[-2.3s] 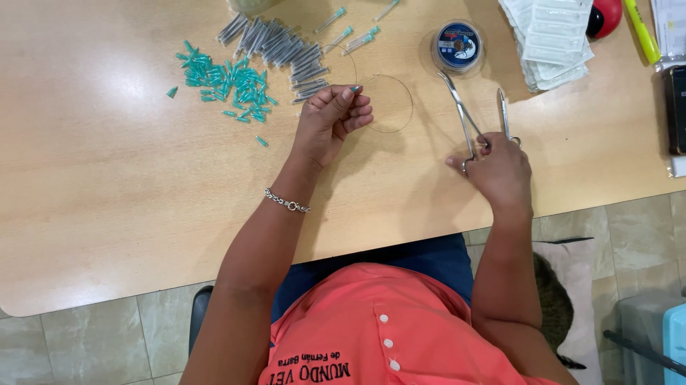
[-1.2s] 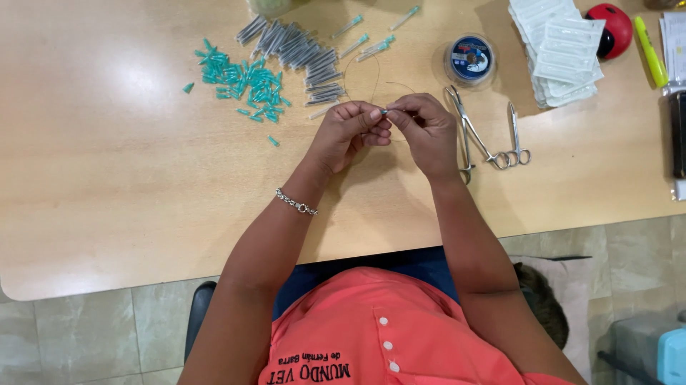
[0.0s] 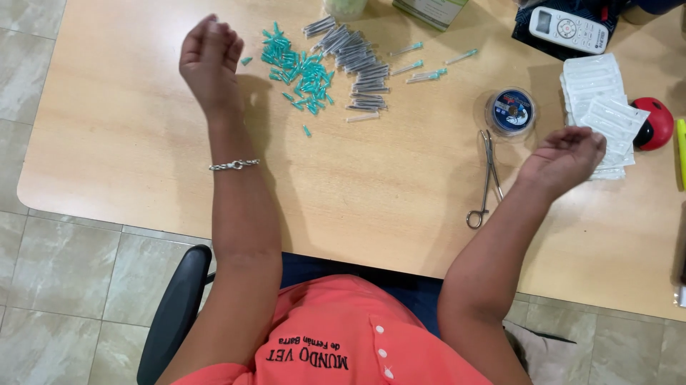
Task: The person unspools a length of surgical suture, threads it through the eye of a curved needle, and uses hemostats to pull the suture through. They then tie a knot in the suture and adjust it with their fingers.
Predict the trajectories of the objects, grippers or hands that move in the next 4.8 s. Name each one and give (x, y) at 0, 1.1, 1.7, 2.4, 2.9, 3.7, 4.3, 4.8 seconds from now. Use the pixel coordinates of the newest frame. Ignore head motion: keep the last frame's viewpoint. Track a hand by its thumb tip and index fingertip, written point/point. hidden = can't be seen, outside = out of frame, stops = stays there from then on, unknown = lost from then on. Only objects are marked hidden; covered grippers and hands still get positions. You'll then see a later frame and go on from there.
thin suture thread with needle: hidden (430, 93) (420, 93) (426, 103) (424, 99) (420, 100) (418, 99) (426, 112)
left hand: (215, 27)/(217, 20) (405, 117)/(396, 125) (405, 112)/(408, 110) (417, 136)/(419, 130) (418, 140)/(420, 133) (418, 137)/(421, 132) (417, 138)/(419, 132) (420, 142)/(420, 141)
right hand: (594, 132)/(593, 134) (413, 124)/(419, 125) (417, 118)/(413, 112) (432, 112)/(426, 113) (431, 113)/(430, 116) (427, 115)/(427, 118) (428, 113)/(426, 116) (457, 108)/(456, 92)

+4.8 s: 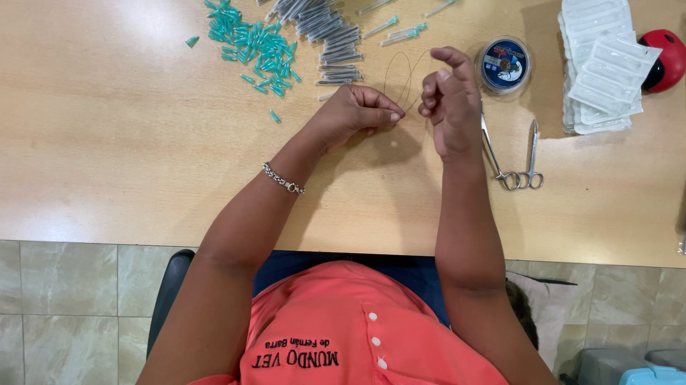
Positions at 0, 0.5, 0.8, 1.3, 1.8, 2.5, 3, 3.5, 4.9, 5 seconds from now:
curved steel hemostat: (488, 141) (488, 141) (488, 141) (488, 141) (486, 139) (475, 145) (469, 40) (462, 43) (455, 49) (458, 48)
thin suture thread with needle: (403, 83) (407, 86) (408, 93) (405, 81) (399, 75) (393, 70) stops
left hand: (400, 119)/(401, 117) (400, 127)/(402, 123) (398, 131)/(401, 127) (395, 115)/(397, 111) (394, 110)/(394, 102) (393, 107)/(393, 100) (386, 101)/(385, 99) (389, 109)/(389, 106) (391, 106)/(388, 108) (390, 103)/(388, 104)
right hand: (438, 75)/(436, 55) (450, 74)/(450, 41) (435, 78)/(431, 71) (499, 120)/(503, 104) (468, 195)/(507, 171) (427, 183)/(449, 177) (410, 60)/(430, 65) (406, 78)/(424, 74) (400, 87)/(421, 78) (404, 82)/(421, 77)

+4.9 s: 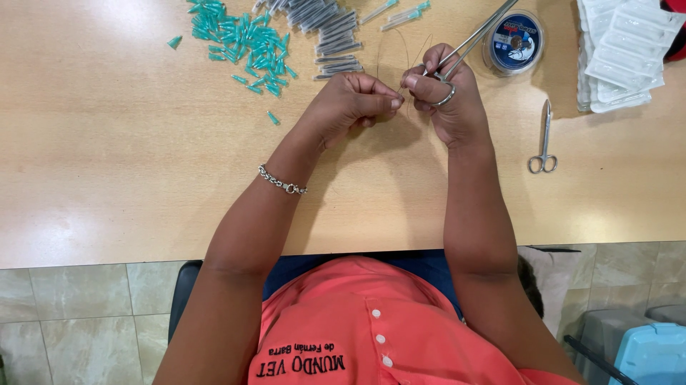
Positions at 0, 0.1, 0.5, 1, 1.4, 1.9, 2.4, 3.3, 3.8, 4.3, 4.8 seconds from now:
curved steel hemostat: (472, 41) (475, 39) (393, 60) (361, 74) (360, 74) (361, 76) (360, 77) (364, 72) (362, 80) stops
thin suture thread with needle: (400, 62) (397, 61) (357, 33) (364, 33) (364, 34) (364, 36) (364, 37) (358, 35) (344, 28) (376, 35) (373, 36)
left hand: (400, 103)/(396, 105) (398, 100)/(396, 101) (358, 56)/(358, 51) (356, 57)/(355, 49) (355, 58)/(356, 51) (352, 59)/(354, 50) (351, 62)/(354, 53) (349, 60)/(351, 50) (331, 44)/(333, 36) (351, 58)/(354, 49) (350, 60)/(353, 52)
right hand: (408, 82)/(430, 70) (412, 76)/(430, 69) (410, 121)/(379, 124) (396, 130)/(364, 143) (397, 130)/(369, 145) (397, 135)/(372, 149) (394, 138)/(371, 150) (390, 126)/(397, 148) (397, 141)/(371, 154) (410, 129)/(371, 156) (400, 133)/(375, 154)

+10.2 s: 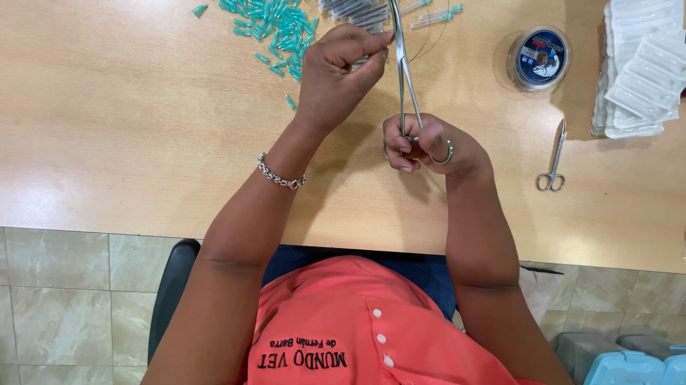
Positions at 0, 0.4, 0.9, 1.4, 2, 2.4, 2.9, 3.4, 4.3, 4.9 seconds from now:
curved steel hemostat: (403, 64) (402, 63) (444, 73) (501, 157) (597, 152) stops
thin suture thread with needle: (428, 30) (425, 31) (410, 49) (422, 50) (436, 57) (445, 57) (452, 65) (452, 69) (440, 67) (408, 127)
left hand: (382, 51)/(392, 39) (379, 50)/(390, 37) (377, 51)/(388, 28) (384, 50)/(395, 32) (424, 88)/(426, 81) (426, 98)/(430, 93) (429, 97)/(434, 88) (426, 104)/(427, 101) (424, 105)/(425, 101) (415, 76)/(419, 56)
right hand: (433, 130)/(409, 149) (424, 128)/(410, 148) (427, 142)/(418, 147) (476, 198)/(510, 176) (434, 93)/(445, 76) (439, 80)/(433, 81) (453, 75)/(447, 78) (446, 81)/(447, 78) (457, 73)/(440, 71) (423, 99)/(429, 96)

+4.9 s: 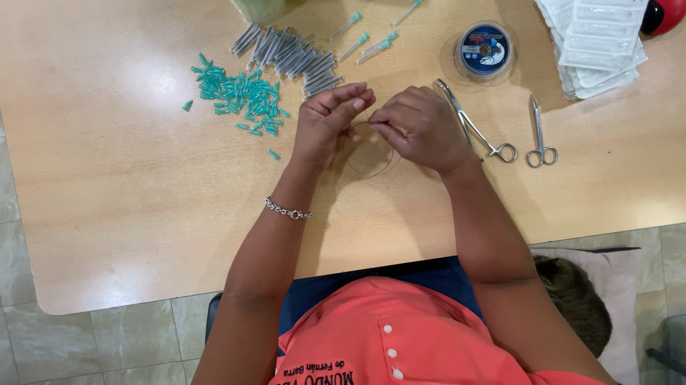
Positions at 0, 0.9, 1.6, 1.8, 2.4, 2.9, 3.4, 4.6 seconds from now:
thin suture thread with needle: (370, 148) (386, 123) (383, 119) (377, 113) (387, 112) (376, 106) (377, 99) (375, 126)
left hand: (362, 104)/(363, 87) (380, 131)/(387, 112) (378, 138)/(386, 124) (366, 118)/(371, 99) (380, 130)/(387, 117) (364, 108)/(364, 89) (371, 109)/(376, 97) (380, 133)/(368, 101)
right hand: (372, 121)/(376, 118) (388, 97)/(389, 100) (390, 92)/(390, 96) (379, 105)/(382, 107) (394, 92)/(394, 97) (379, 102)/(377, 108) (378, 103)/(379, 108) (379, 135)/(364, 106)

